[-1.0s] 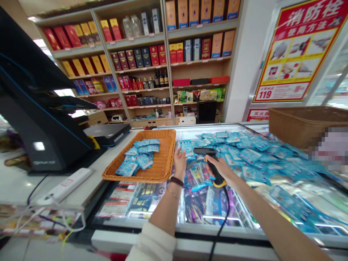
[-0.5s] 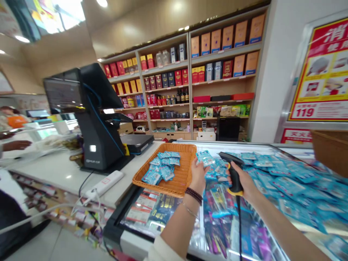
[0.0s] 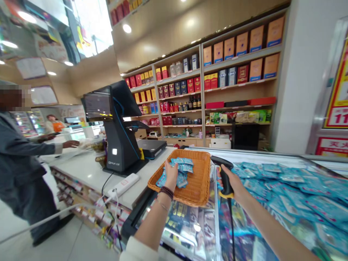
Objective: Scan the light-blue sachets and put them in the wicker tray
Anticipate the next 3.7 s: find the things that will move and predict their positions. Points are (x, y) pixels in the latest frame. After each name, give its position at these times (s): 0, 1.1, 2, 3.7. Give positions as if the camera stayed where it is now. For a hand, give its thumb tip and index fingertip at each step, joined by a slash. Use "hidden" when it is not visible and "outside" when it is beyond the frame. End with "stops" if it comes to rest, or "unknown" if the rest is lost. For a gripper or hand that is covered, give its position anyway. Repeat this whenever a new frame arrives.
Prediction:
black and yellow barcode scanner: (225, 175) (277, 192) (260, 201) (253, 178)
light-blue sachet: hidden (245, 183) (227, 171) hidden
left hand: (177, 162)/(170, 156) (252, 190)/(244, 183) (227, 174)/(223, 176) (205, 158)/(206, 154)
right hand: (218, 164)/(219, 170) (270, 180)/(268, 186) (248, 185)/(251, 195) (251, 167)/(250, 174)

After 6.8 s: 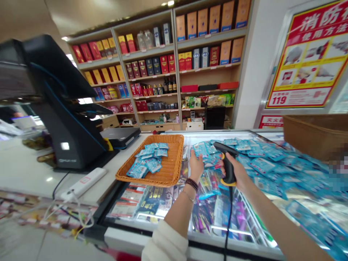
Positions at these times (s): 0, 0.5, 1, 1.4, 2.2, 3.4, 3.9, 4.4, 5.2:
black and yellow barcode scanner: (227, 162) (231, 157) (234, 153) (234, 163) (227, 168) (225, 163) (199, 155) (245, 153) (240, 165)
light-blue sachet: hidden hidden hidden (210, 157) (206, 155) (203, 154) (151, 147) hidden hidden

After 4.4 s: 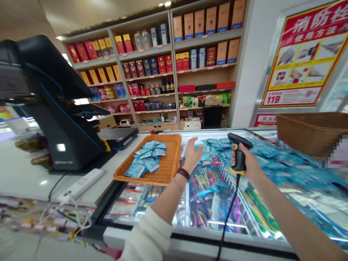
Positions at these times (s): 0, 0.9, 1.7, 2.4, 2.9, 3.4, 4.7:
black and yellow barcode scanner: (240, 151) (235, 162) (225, 168) (223, 170) (223, 169) (209, 161) (218, 166)
light-blue sachet: hidden hidden (201, 149) (198, 149) (198, 148) (154, 146) hidden
right hand: (235, 143)/(233, 147) (230, 152)/(229, 158) (219, 157)/(219, 164) (215, 159)/(216, 167) (217, 157)/(216, 163) (204, 152)/(205, 158) (211, 155)/(212, 163)

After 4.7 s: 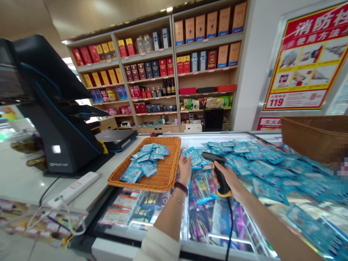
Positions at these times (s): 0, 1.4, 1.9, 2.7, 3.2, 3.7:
black and yellow barcode scanner: (219, 171) (220, 174) (228, 171) (242, 166) (240, 169) (231, 173)

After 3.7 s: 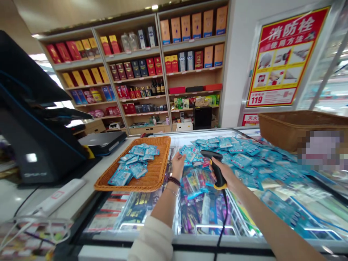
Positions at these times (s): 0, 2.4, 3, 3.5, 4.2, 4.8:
black and yellow barcode scanner: (216, 167) (193, 159) (243, 154) (238, 157) (216, 161) (211, 164)
light-blue sachet: (188, 153) (134, 151) hidden hidden hidden hidden
light-blue sachet: hidden hidden hidden (215, 156) (197, 153) (193, 153)
left hand: (187, 153)/(185, 153) (140, 146)/(132, 142) (211, 153)/(208, 144) (225, 167)/(224, 158) (192, 157)/(191, 158) (189, 155)/(188, 157)
right hand: (211, 158)/(210, 164) (188, 152)/(189, 156) (238, 147)/(237, 151) (235, 148)/(234, 153) (211, 151)/(210, 156) (205, 154)/(207, 163)

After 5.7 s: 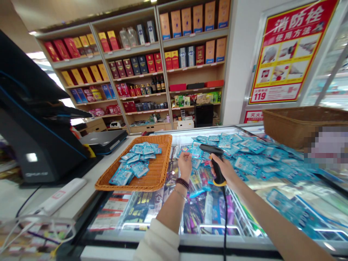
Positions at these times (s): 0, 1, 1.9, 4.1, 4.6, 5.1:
black and yellow barcode scanner: (215, 162) (218, 161) (182, 153) (211, 166) (207, 154) (174, 153)
light-blue sachet: (195, 152) (202, 152) (137, 150) hidden hidden hidden
light-blue sachet: hidden hidden hidden (185, 149) (181, 143) (129, 162)
left hand: (190, 154)/(190, 155) (198, 151)/(193, 154) (140, 148)/(134, 143) (185, 151)/(184, 151) (182, 146)/(179, 147) (129, 158)/(127, 152)
right hand: (208, 153)/(210, 160) (212, 151)/(212, 156) (175, 144)/(176, 150) (202, 159)/(208, 169) (199, 145)/(200, 151) (169, 145)/(170, 151)

